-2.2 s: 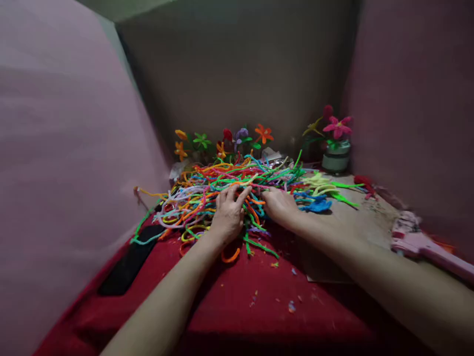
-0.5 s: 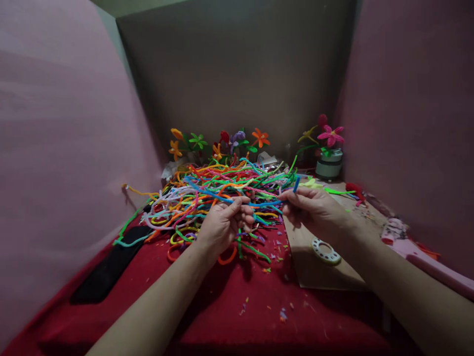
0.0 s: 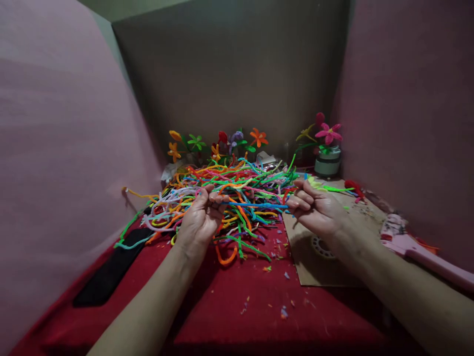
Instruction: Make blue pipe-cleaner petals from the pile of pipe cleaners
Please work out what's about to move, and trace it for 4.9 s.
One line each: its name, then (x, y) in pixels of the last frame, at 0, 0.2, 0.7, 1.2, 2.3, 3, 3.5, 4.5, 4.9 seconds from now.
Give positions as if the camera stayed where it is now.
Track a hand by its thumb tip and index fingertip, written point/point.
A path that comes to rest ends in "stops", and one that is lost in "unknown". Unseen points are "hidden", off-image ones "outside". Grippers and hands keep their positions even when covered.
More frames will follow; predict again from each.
blue pipe cleaner: (256, 206) (257, 211) (260, 220) (260, 227) (246, 199) (273, 187) (271, 195) (267, 210) (266, 210)
left hand: (203, 188)/(209, 186) (211, 188)/(216, 187) (218, 182)/(225, 180) (245, 183)/(252, 180) (170, 173)/(172, 171) (257, 210)/(257, 214) (278, 227)/(286, 222) (264, 208)/(264, 212) (266, 209)/(265, 214)
right hand: (303, 180)/(308, 186) (303, 179)/(301, 180) (294, 177)/(288, 177) (288, 181)/(283, 184) (301, 171)/(295, 170) (287, 185)/(282, 180) (283, 187)/(281, 187) (276, 199)/(271, 197) (272, 203)/(267, 199)

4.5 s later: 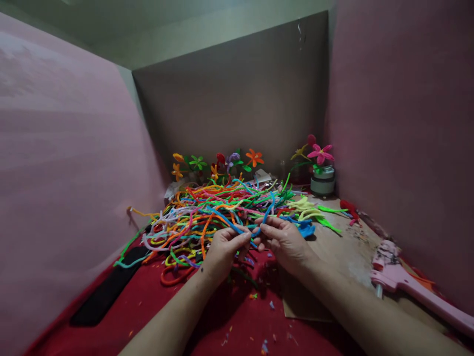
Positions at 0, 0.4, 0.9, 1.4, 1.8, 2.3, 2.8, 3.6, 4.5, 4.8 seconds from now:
blue pipe cleaner: (253, 235) (253, 235) (249, 233) (248, 228) (244, 229) (240, 228) (244, 230) (239, 228) (245, 230) (245, 230)
left hand: (250, 233)/(252, 236) (252, 234)/(253, 238) (251, 236)/(251, 234) (255, 236)/(255, 230) (250, 231)/(252, 231) (248, 230)/(248, 231) (254, 236)/(253, 242) (243, 226)/(240, 231) (252, 235)/(245, 244) (253, 234)/(246, 245)
right hand: (260, 226)/(257, 222) (258, 228)/(254, 224) (250, 240)/(243, 237) (254, 245)/(249, 252) (250, 237)/(247, 250) (254, 243)/(253, 239) (250, 244)/(256, 252) (249, 254)/(250, 254) (249, 250)/(252, 252) (250, 248)/(253, 250)

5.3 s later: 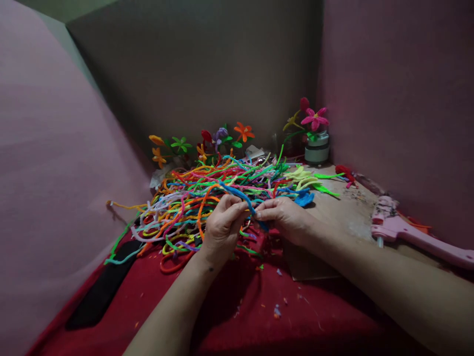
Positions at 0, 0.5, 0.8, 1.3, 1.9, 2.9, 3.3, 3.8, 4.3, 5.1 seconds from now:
blue pipe cleaner: (250, 206) (251, 212) (241, 222) (237, 222) (239, 205) (249, 210) (248, 218) (248, 220) (252, 228) (250, 219)
left hand: (250, 214)/(257, 211) (250, 224)/(248, 231) (249, 224)/(239, 231) (247, 225)/(251, 221) (245, 211)/(241, 221) (244, 218)/(240, 227) (245, 218)/(241, 228) (248, 216)/(244, 224) (244, 211)/(244, 220) (246, 209)/(246, 216)
right hand: (255, 218)/(256, 218) (255, 229)/(257, 232) (255, 226)/(254, 233) (251, 223)/(252, 226) (250, 223)/(251, 227) (253, 219)/(248, 222) (250, 222)/(249, 229) (249, 226)/(249, 229) (247, 222)/(249, 229) (248, 228)/(254, 237)

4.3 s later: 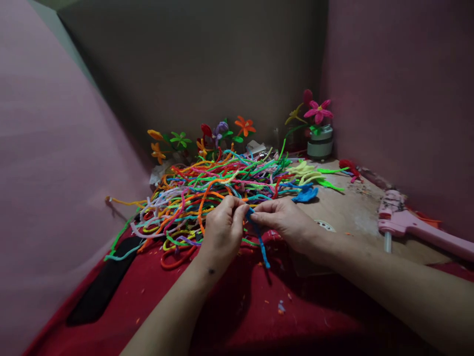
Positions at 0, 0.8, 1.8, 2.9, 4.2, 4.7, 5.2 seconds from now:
blue pipe cleaner: (254, 222) (253, 213) (264, 201) (256, 205) (256, 209) stops
left hand: (246, 206)/(246, 215) (248, 203)/(248, 211) (257, 218)/(266, 211) (254, 216)/(254, 222) (255, 223)/(254, 229) (255, 225)/(254, 231) (259, 225)/(258, 229)
right hand: (249, 217)/(252, 224) (251, 223)/(256, 232) (261, 200)/(262, 200) (258, 213)/(259, 211) (260, 219)/(257, 217) (261, 220)/(259, 217) (259, 220)/(263, 221)

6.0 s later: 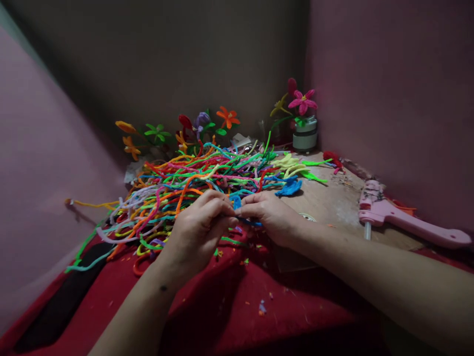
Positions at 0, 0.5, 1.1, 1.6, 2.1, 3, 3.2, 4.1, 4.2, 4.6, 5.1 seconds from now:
blue pipe cleaner: (236, 203) (234, 201) (240, 201) (239, 199) (240, 201) (227, 195) (230, 193) (235, 199) (232, 197) (232, 197) (240, 206)
left hand: (235, 219)/(237, 220) (238, 216)/(231, 187) (241, 228)/(243, 204) (245, 216)/(242, 206) (244, 215)/(240, 206) (229, 203)/(223, 207) (233, 207)/(225, 209) (241, 214)/(236, 212) (239, 212)/(234, 211) (240, 209)/(234, 208) (241, 211)/(238, 212)
right hand: (237, 217)/(242, 218) (238, 206)/(243, 209) (240, 206)/(242, 205) (239, 205)/(244, 206) (238, 206)/(243, 206) (229, 209)/(235, 213) (235, 196)/(245, 196) (232, 210)/(241, 218) (230, 207)/(239, 219) (233, 205)/(241, 219) (237, 195)/(243, 203)

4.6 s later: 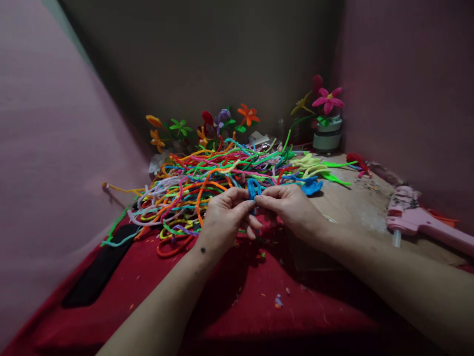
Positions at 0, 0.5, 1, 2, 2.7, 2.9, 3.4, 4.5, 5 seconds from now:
blue pipe cleaner: (254, 190) (260, 199) (257, 205) (260, 207) (263, 202) (260, 200) (253, 203) stops
left hand: (261, 202)/(255, 201) (262, 204)/(258, 205) (256, 206)/(252, 211) (265, 214)/(254, 224) (267, 214)/(259, 223) (265, 211)/(260, 220) (254, 197)/(252, 194) (258, 196)/(252, 202) (255, 196)/(252, 201)
right hand: (254, 198)/(261, 212) (259, 188)/(263, 197) (253, 195)/(258, 203) (258, 191)/(266, 201) (262, 187)/(269, 196) (260, 184)/(265, 196) (253, 207)/(259, 217) (256, 208)/(258, 212) (258, 209)/(258, 211)

